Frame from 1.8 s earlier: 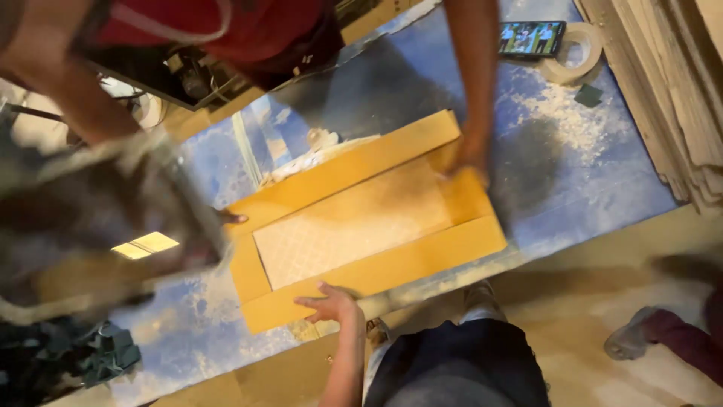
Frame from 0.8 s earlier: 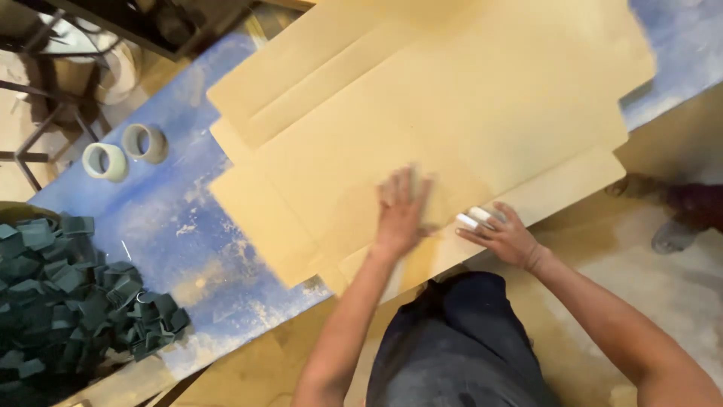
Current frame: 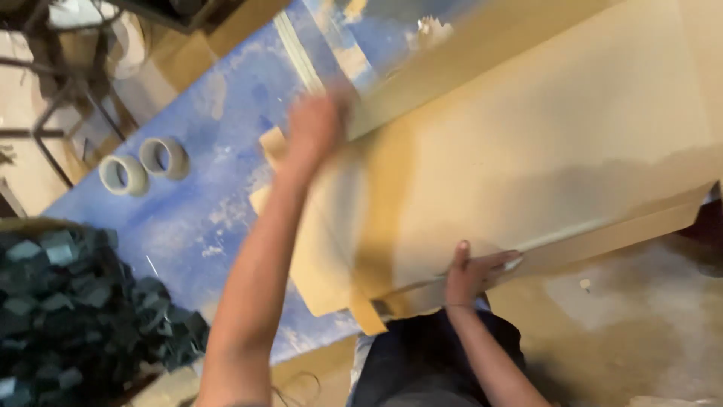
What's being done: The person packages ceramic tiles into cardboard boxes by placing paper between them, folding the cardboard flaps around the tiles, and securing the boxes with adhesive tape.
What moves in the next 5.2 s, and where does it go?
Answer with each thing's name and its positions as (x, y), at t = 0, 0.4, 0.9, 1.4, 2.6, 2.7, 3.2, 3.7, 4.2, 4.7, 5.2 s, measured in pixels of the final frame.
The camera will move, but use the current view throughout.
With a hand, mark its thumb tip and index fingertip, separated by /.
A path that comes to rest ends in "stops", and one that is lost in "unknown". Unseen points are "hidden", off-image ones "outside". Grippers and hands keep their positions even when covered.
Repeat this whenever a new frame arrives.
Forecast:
die-cut cardboard box blank: (508, 175) (447, 179) (484, 154) stops
dark green plastic corner protector: hidden hidden hidden (108, 329) (395, 315) (368, 299) (369, 289) (368, 294) (377, 292) (380, 293) (358, 284)
dark green plastic corner protector: hidden hidden hidden hidden (462, 378) (473, 383) (549, 282) (674, 137) (674, 159) (659, 147) (662, 143)
left hand: (343, 115)/(340, 116) (451, 229)/(455, 202) (152, 320)/(139, 308) (121, 337)/(101, 328) (392, 318)/(398, 300) (375, 298)/(372, 278) (368, 282)/(350, 270) (353, 291)/(350, 285) (356, 281)/(359, 273) (357, 285)/(360, 269) (345, 276)/(357, 278)
right hand: (461, 244)/(514, 254) (456, 255)/(496, 244) (211, 357)/(205, 329) (223, 342)/(223, 319) (466, 375)/(466, 364) (482, 376)/(477, 358) (560, 281)/(556, 262) (682, 136)/(679, 121) (694, 130)/(660, 142) (682, 127)/(646, 133) (662, 136)/(672, 138)

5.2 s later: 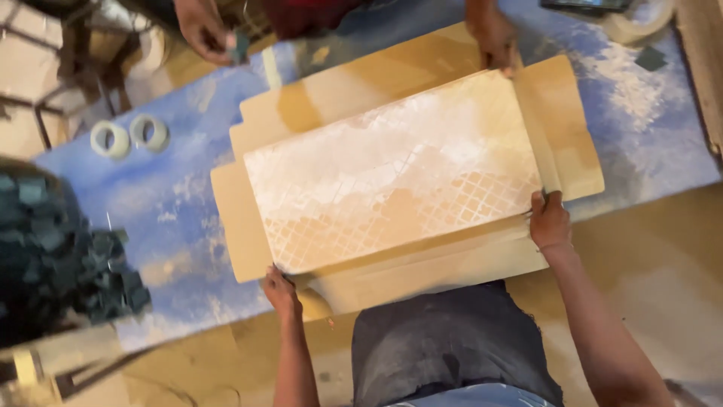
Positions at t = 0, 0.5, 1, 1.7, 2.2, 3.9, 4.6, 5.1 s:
die-cut cardboard box blank: (401, 181) (401, 181) (402, 175) (400, 180) (386, 190) (357, 76) hidden hidden
die-cut cardboard box blank: hidden hidden hidden hidden hidden hidden (374, 190) (429, 173)
dark green plastic corner protector: (538, 201) (543, 203) (557, 201) hidden hidden hidden hidden hidden
left hand: (273, 265)/(284, 271) (276, 284)/(276, 279) (279, 278)/(235, 298) (291, 288)/(286, 260) (264, 299)/(269, 273) (366, 226)/(340, 217) (402, 285)/(399, 244) (393, 271)/(392, 240)
right hand: (535, 195)/(547, 199) (541, 212)/(543, 206) (551, 205)/(574, 209) (515, 228)/(518, 187) (532, 223)/(528, 186) unknown

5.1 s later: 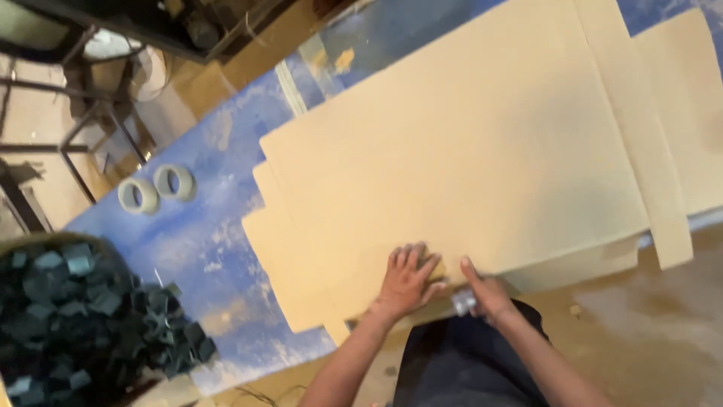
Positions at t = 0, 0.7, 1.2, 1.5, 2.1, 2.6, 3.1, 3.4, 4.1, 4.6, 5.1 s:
die-cut cardboard box blank: (474, 175) (468, 204) (436, 209) stops
dark green plastic corner protector: hidden hidden hidden hidden (154, 320) outside outside outside (363, 308) (346, 240) (350, 271)
dark green plastic corner protector: hidden hidden hidden hidden hidden outside outside (428, 394) (463, 373) (497, 369) (691, 235)
left hand: (443, 286)/(438, 254) (421, 219)/(424, 188) (280, 299)/(269, 276) (192, 299)/(182, 278) (150, 322)/(148, 321) outside outside outside (359, 307)/(362, 284) (333, 239)/(338, 230) (341, 270)/(336, 258)
right hand: (464, 260)/(458, 284) (539, 276)/(538, 255) (276, 253)/(284, 230) (199, 329)/(173, 324) outside/(282, 387) outside outside (435, 394)/(435, 383) (471, 372)/(469, 360) (508, 368)/(501, 358) (700, 243)/(715, 229)

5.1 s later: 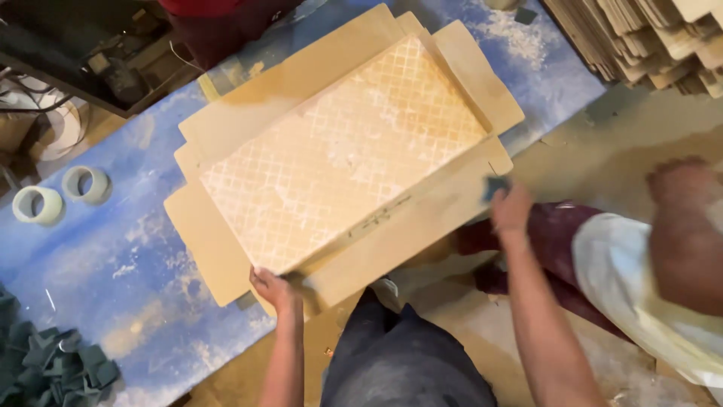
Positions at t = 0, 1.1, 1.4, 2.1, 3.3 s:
die-cut cardboard box blank: (345, 164) (345, 164) (345, 164) (345, 164) (357, 148)
dark green plastic corner protector: (495, 188) (502, 165) (501, 165) (501, 162) hidden
left hand: (257, 271)/(253, 265) (260, 257)/(259, 251) (259, 254)/(260, 249) (264, 274)/(262, 269) (286, 285)/(262, 252)
right hand: (500, 191)/(505, 181) (506, 146)/(492, 152) (508, 145)/(492, 149) (500, 159)/(497, 160) (487, 176)/(478, 147)

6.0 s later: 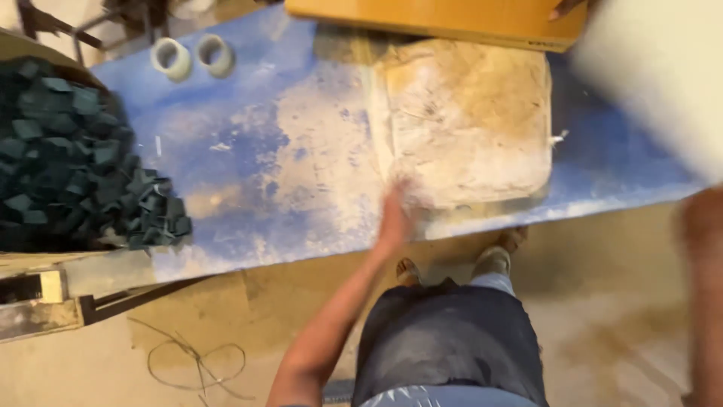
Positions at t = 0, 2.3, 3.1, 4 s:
die-cut cardboard box blank: (667, 79) (384, 135) (433, 124) (433, 124)
dark green plastic corner protector: hidden hidden (275, 254) (287, 379)
left hand: (418, 201)/(411, 181) (262, 198)/(258, 182) (274, 268)/(281, 254) (280, 371)/(301, 366)
right hand: (676, 194)/(670, 161) (412, 210)/(417, 207) (316, 252)/(322, 229) (328, 353)/(343, 345)

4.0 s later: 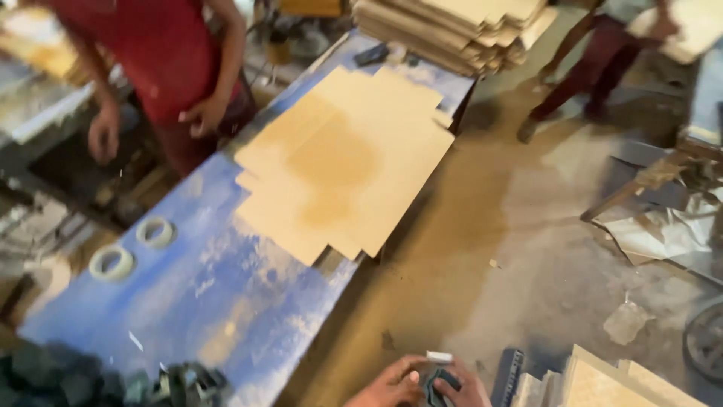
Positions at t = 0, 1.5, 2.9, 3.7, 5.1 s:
die-cut cardboard box blank: (342, 161) (342, 161) (342, 161) (342, 161) (375, 156)
dark green plastic corner protector: (429, 384) (465, 394) (367, 267) (342, 268) (358, 260)
dark green plastic corner protector: (445, 382) (465, 396) (456, 267) (466, 170) (445, 155)
left hand: (417, 380)/(427, 365) (470, 381)/(473, 380) (366, 261)/(368, 263) (336, 268)/(330, 275) (350, 265)/(344, 289)
right hand: (437, 381)/(438, 364) (470, 389)/(454, 379) (457, 256)/(448, 263) (469, 163)/(467, 172) (447, 151)/(449, 149)

